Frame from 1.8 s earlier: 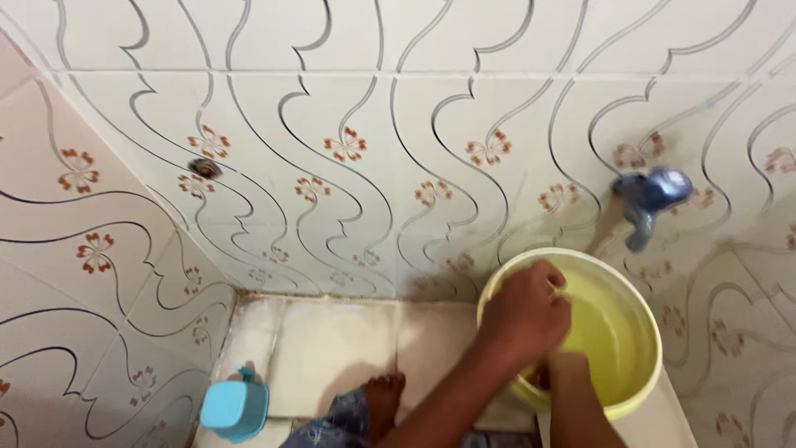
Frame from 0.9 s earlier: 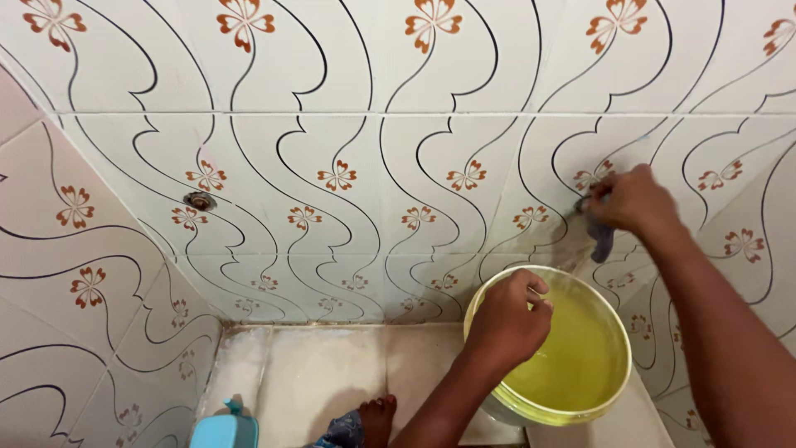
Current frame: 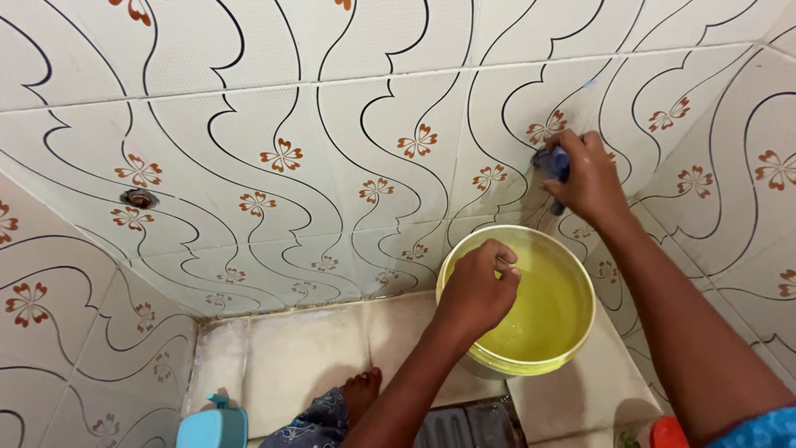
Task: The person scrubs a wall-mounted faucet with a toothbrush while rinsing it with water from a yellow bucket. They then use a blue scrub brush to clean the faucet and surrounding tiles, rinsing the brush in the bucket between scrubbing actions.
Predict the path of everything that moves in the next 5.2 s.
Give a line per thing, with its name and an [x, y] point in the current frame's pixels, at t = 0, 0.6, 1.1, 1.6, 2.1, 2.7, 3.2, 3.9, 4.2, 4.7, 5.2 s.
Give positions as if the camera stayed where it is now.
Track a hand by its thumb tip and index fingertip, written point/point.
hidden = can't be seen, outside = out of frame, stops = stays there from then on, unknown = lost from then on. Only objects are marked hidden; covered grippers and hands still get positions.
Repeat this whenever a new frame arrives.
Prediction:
left hand: [515, 271]/[509, 262] [518, 270]/[509, 260] [518, 266]/[511, 257] [518, 261]/[510, 250] [515, 263]/[507, 253] [505, 251]/[497, 242] [528, 269]/[520, 257] [478, 229]/[477, 226] [452, 216]/[464, 220] [427, 206]/[453, 217] [414, 233]/[412, 241]
right hand: [544, 187]/[553, 142] [557, 187]/[558, 197] [552, 184]/[555, 212] [577, 197]/[553, 201] [574, 214]/[563, 221] [537, 292]/[536, 295] [632, 127]/[602, 119] [513, 300]/[512, 301] [505, 212]/[488, 207] [445, 263]/[442, 238] [523, 317]/[515, 315]

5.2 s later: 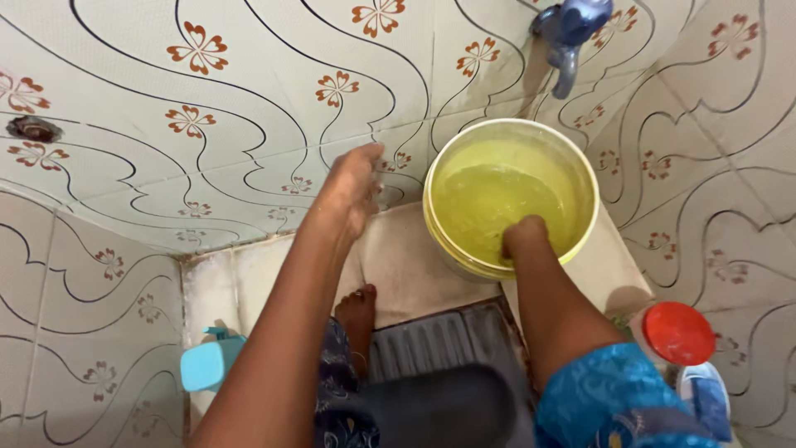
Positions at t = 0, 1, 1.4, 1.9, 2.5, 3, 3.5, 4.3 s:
blue faucet knob: [585, 15] [585, 15] [585, 15] [585, 15] [566, 11] [570, 8] outside outside
left hand: [379, 146]/[381, 157] [412, 127]/[416, 144] [393, 143]/[396, 141] [441, 141]/[448, 161] [439, 157]/[443, 163] [440, 161]/[445, 160] [444, 155]/[452, 158] [439, 179]/[439, 181]
right hand: [519, 228]/[509, 227] [519, 211]/[510, 211] [541, 146]/[543, 158] outside [551, 10]/[560, 12] [534, 16]/[559, 1] [540, 32]/[553, 10] [506, 222]/[501, 215]

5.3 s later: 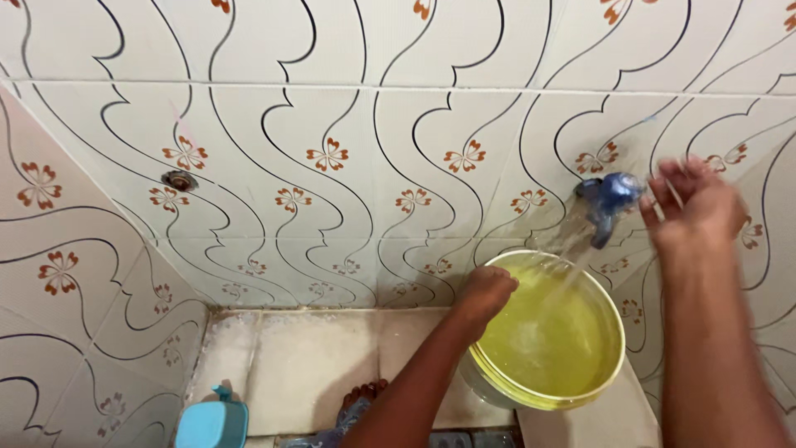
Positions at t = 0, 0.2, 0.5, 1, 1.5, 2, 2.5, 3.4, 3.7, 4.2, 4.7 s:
left hand: [515, 282]/[511, 292] [517, 282]/[510, 295] [510, 280]/[506, 293] [484, 237]/[494, 241] [473, 244]/[480, 245] [488, 274]/[496, 277] [489, 267]/[487, 279] [536, 246]/[547, 232] [540, 249]/[554, 249] [505, 249]/[510, 260] [487, 223]/[503, 229]
right hand: [687, 182]/[679, 174] [591, 276]/[590, 279] [537, 339]/[536, 338] [508, 219]/[502, 230] [636, 194]/[603, 175] [601, 178]/[611, 164] [594, 272]/[586, 269] [595, 145]/[598, 151] [670, 146]/[645, 139] [531, 330]/[525, 329] [491, 193]/[471, 189]

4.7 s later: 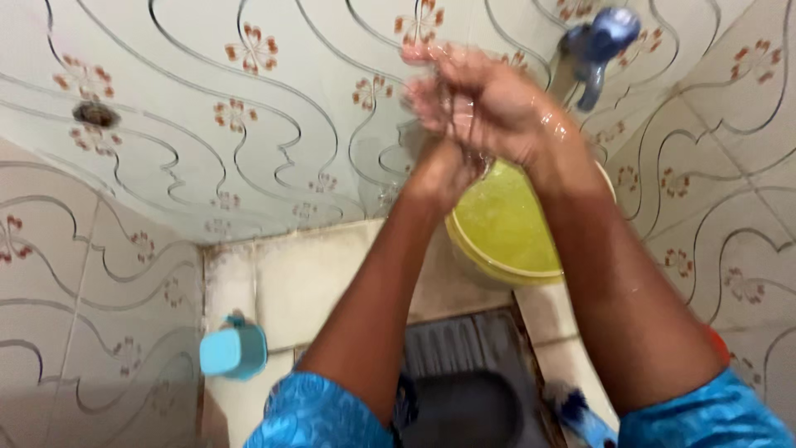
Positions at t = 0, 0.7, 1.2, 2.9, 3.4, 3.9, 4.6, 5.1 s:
left hand: [460, 110]/[480, 115] [372, 154]/[362, 141] [374, 98]/[390, 86] [449, 123]/[457, 119] [467, 157]/[466, 164] [495, 199]/[480, 185] [476, 240]/[466, 219] [466, 233]/[460, 211]
right hand: [450, 61]/[423, 60] [535, 210]/[532, 220] [482, 48]/[469, 45] [689, 26]/[685, 54] [718, 75]/[712, 66] [571, 236]/[584, 206] [640, 346]/[699, 311] [656, 431]/[648, 418]

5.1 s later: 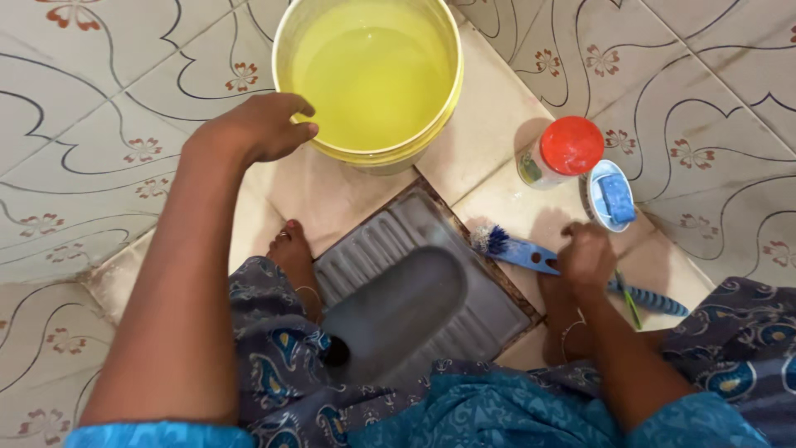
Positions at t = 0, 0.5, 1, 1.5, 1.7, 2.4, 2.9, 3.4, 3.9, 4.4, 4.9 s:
blue long-handled scrub brush: [553, 263] [561, 246] [502, 163] [480, 193] stops
green and grey toothbrush: [628, 300] [628, 300] [560, 246] [500, 199] [506, 190] [606, 177] hidden [615, 103] [548, 60] [547, 21] outside
white oval soap dish with blue soap: [609, 197] [609, 197] [609, 197] [609, 197] [609, 197] [609, 197] [609, 197] [609, 197] [584, 194] [598, 201] [756, 31]
left hand: [312, 130]/[303, 112] [318, 126]/[308, 107] [316, 130]/[305, 110] [307, 140]/[300, 121] [308, 140]/[305, 122] [356, 131]/[351, 109] [480, 153]/[467, 144] [472, 127]/[448, 147] [458, 127]/[437, 140] [444, 114]/[432, 126] [460, 45]/[462, 40]
right hand: [573, 237]/[565, 230] [560, 252]/[568, 238] [511, 194]/[526, 182] [515, 223]/[522, 202] [520, 225]/[528, 214] [560, 209]/[560, 201] [522, 136]/[515, 111] [602, 155]/[607, 152] [559, 209]/[603, 178] [574, 217]/[620, 195] [699, 80]/outside

